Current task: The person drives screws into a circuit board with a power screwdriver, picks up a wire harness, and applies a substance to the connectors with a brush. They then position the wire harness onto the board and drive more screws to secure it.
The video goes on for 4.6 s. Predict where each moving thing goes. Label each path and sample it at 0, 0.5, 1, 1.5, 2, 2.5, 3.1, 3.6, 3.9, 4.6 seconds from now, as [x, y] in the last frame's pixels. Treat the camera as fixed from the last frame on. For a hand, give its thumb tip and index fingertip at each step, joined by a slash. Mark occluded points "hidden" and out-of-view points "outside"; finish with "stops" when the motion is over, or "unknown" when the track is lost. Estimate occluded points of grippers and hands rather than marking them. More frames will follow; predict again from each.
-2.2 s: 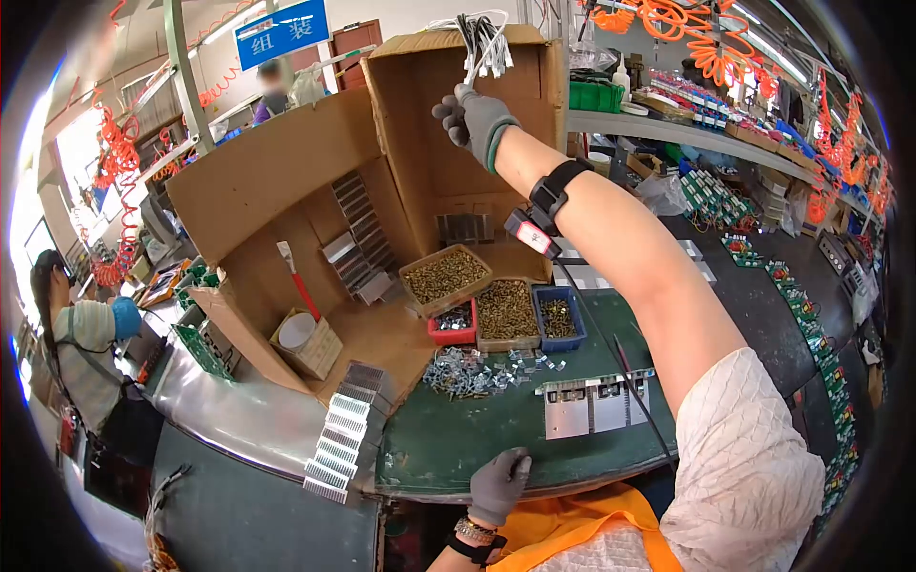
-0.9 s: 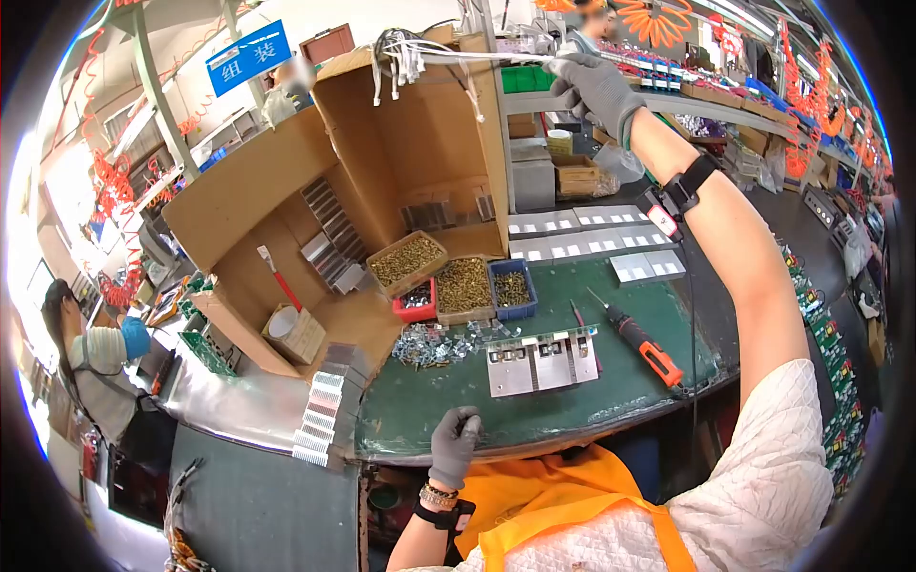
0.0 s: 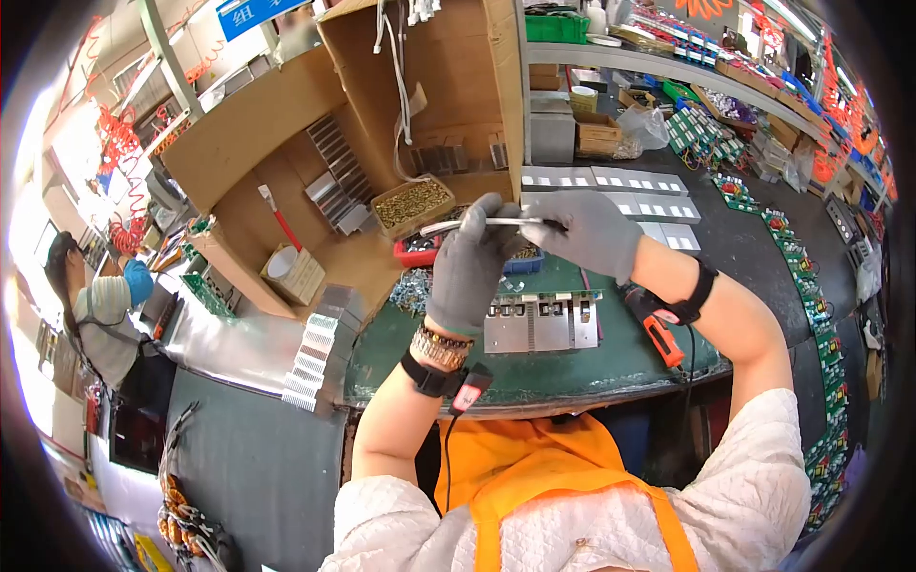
black and white two-lead wire harness: [494, 222] [478, 318] [558, 335] [474, 364] [501, 352] [545, 327] [526, 354] [442, 352] [404, 398] [373, 430]
left hand: [467, 210]/[495, 200] [374, 260]/[394, 256] [570, 373]/[579, 388] [565, 359]/[575, 375] [577, 376]/[587, 405] [544, 353]/[535, 342] [507, 369]/[510, 369] [440, 357]/[435, 355] [369, 368]/[368, 366] [331, 376]/[340, 377]
right hand: [530, 232]/[534, 227] [598, 376]/[599, 371] [609, 268]/[586, 234] [582, 339]/[562, 318] [585, 378]/[569, 366] [549, 338]/[546, 323] [540, 331]/[544, 323] [440, 339]/[449, 328] [368, 348]/[373, 341] [275, 245]/[267, 227]

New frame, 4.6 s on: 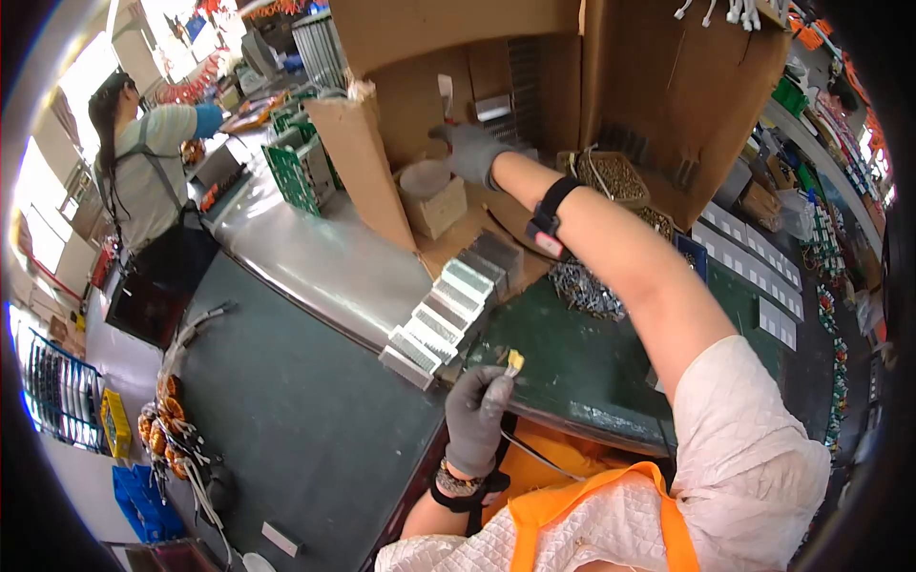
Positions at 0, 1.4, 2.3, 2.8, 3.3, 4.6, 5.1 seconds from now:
black and white two-lead wire harness: [544, 460] [587, 452] [567, 454] [579, 344] [581, 345] [613, 409] [667, 317]
red-handled brush: [447, 112] [707, 233] [688, 203] [532, 132] [457, 108] [456, 127] [456, 127]
left hand: [507, 377]/[507, 376] [588, 354]/[587, 358] [573, 349]/[570, 351] [573, 353]/[567, 352] [574, 355]/[569, 352] [630, 304]/[622, 308] [669, 230]/[662, 230]
right hand: [439, 156]/[431, 129] [658, 249]/[654, 288] [645, 208]/[630, 232] [534, 136]/[513, 131] [456, 114]/[444, 119] [777, 382]/[775, 367] [756, 413]/[756, 392]

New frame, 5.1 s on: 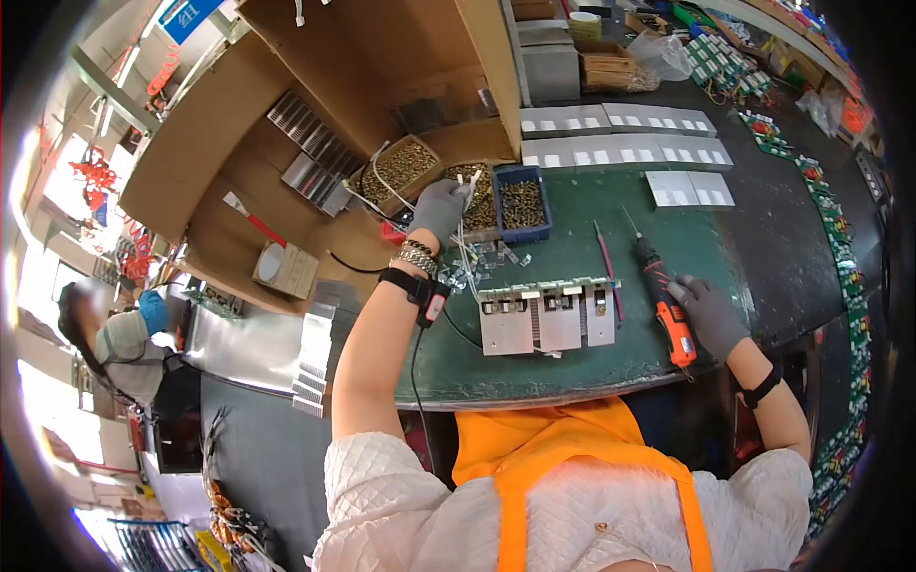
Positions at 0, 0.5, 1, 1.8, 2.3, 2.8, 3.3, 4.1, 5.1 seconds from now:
black and white two-lead wire harness: [469, 279] [441, 296] stops
orange and black power screwdriver: [667, 307] [672, 314] [782, 308] [728, 408] [722, 420] [736, 347] [742, 320] [740, 329] [763, 369]
small brass screw: hidden hidden hidden [556, 369] [559, 397] [558, 379] [573, 354] [566, 364] [578, 382]
left hand: [461, 184]/[460, 186] [413, 164]/[415, 162] [410, 169]/[402, 163] [550, 378]/[548, 368] [555, 384]/[552, 379] [540, 405]/[476, 296] [404, 260]/[395, 244] [400, 216]/[398, 218] [393, 243]/[389, 236]
right hand: [690, 311]/[676, 287] [675, 309]/[660, 302] [769, 325]/[783, 270] [764, 450]/[814, 319] [744, 466]/[795, 365] [781, 342]/[775, 264] [787, 315]/[780, 245] [774, 330]/[770, 250] [792, 370]/[799, 282]

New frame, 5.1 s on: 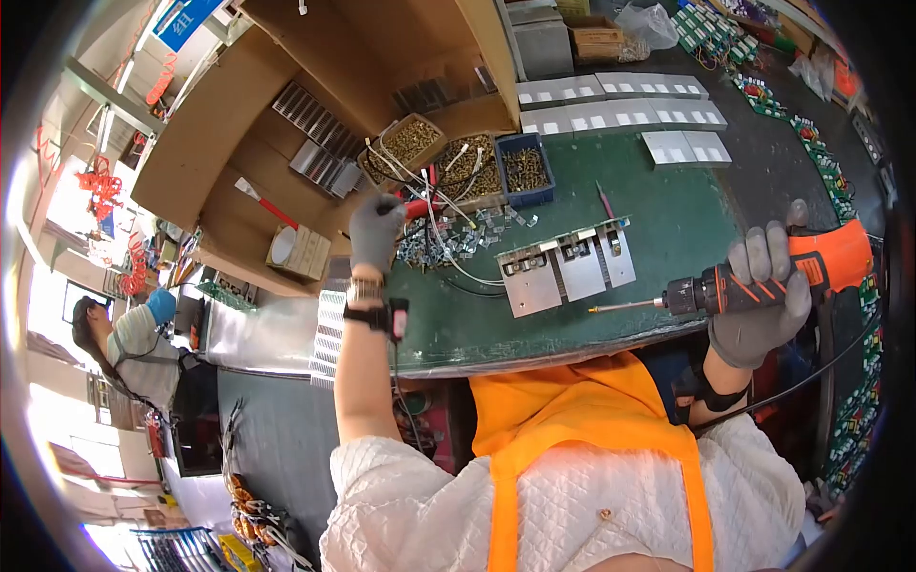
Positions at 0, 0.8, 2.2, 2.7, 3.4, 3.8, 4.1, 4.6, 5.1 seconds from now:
black and white two-lead wire harness: [455, 265] [455, 265] [454, 268] [461, 287] [499, 312] [513, 313] [518, 315] [529, 321] [520, 321]
orange and black power screwdriver: [770, 275] [713, 314] [733, 262] [759, 281] [731, 284] [715, 282] [685, 286] [639, 272] [597, 280]
small brass screw: [593, 310] [522, 301] [557, 268] [588, 283] [555, 295] [545, 296] [525, 297] [481, 303] [461, 302]
small metal clamp plate: [399, 204] [518, 299] [553, 269] [584, 284] [551, 296] [541, 295] [522, 296] [478, 303] [457, 302]
left hand: [404, 210]/[399, 204] [508, 307]/[508, 299] [422, 206]/[419, 194] [406, 180]/[411, 168] [424, 213]/[443, 238] [438, 236]/[449, 255] [468, 275]/[470, 279] [497, 289]/[484, 283] [502, 290]/[491, 286]
right hand: [800, 277]/[791, 195] [737, 364]/[771, 240] [770, 271]/[769, 181] [793, 294]/[794, 211] [760, 296]/[763, 196] [726, 310]/[732, 196] [674, 326]/[683, 212] [619, 317]/[602, 218] [576, 320]/[546, 242]

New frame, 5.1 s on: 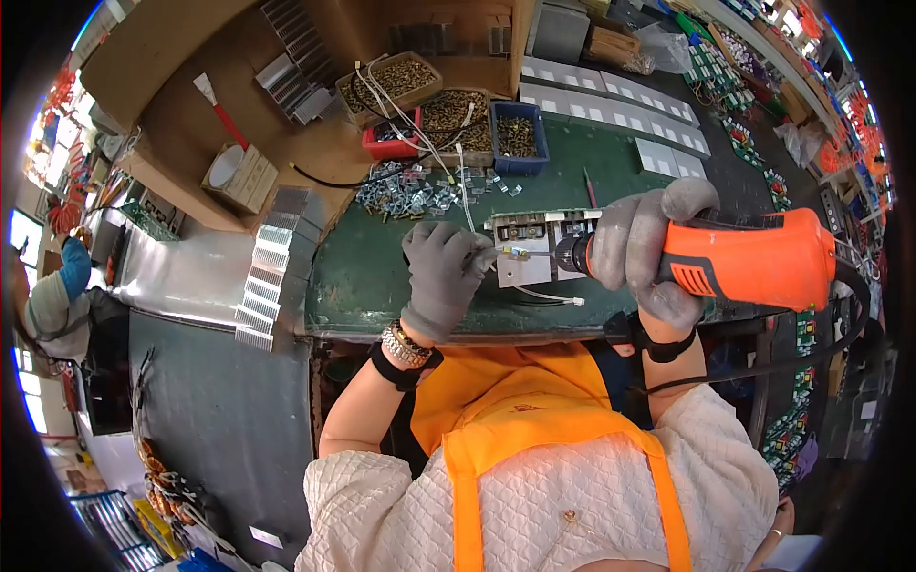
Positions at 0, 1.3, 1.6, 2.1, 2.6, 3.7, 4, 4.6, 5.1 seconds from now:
orange and black power screwdriver: [701, 257] [656, 319] [654, 303] [650, 303] [628, 297] [606, 288] [608, 296] [558, 303] [607, 289]
small brass screw: [521, 255] [515, 258] [512, 253] [512, 255] [508, 252] [495, 258] [492, 259] [480, 265] [495, 264]
small metal clamp plate: [515, 253] [511, 258] [508, 254] [508, 256] [505, 252] [493, 258] [490, 260] [479, 266] [493, 264]
left hand: [494, 254]/[483, 248] [495, 261]/[482, 257] [495, 259]/[480, 255] [496, 258]/[480, 254] [492, 250]/[479, 247] [510, 247]/[492, 241] stops
right hand: [652, 296]/[669, 205] [587, 342]/[619, 272] [593, 327]/[629, 251] [592, 325]/[630, 256] [583, 364]/[591, 165] [669, 416]/[566, 227] [662, 432]/[580, 255] [612, 392]/[521, 156] [575, 325]/[602, 170]

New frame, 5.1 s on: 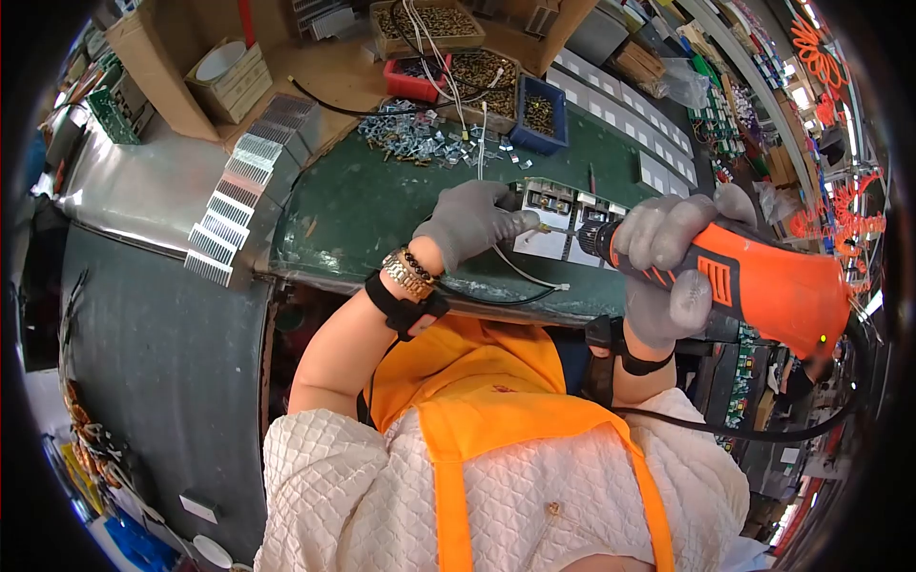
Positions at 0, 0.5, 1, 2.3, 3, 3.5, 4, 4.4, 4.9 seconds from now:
orange and black power screwdriver: [723, 272] [716, 277] [722, 270] [725, 279] [719, 231] [680, 246] [666, 273] [750, 304] [778, 347]
green circuit board with aluminium heat sinks: [574, 222] [574, 222] [574, 222] [574, 222] [574, 222] [587, 235] [588, 223] stops
left hand: [535, 222]/[505, 209] [534, 219]/[503, 207] [534, 221]/[502, 207] [533, 220]/[502, 207] [515, 164]/[488, 190] [559, 193]/[524, 206] [525, 247]/[522, 225] [513, 94]/[518, 88] [437, 30]/[432, 24]
right hand: [697, 299]/[728, 176] [685, 315]/[727, 205] [678, 302]/[717, 189] [671, 290]/[707, 148] [716, 232]/[709, 195] [688, 237]/[658, 221] [668, 275]/[650, 253] [744, 315]/[733, 269] [761, 365]/[771, 310]

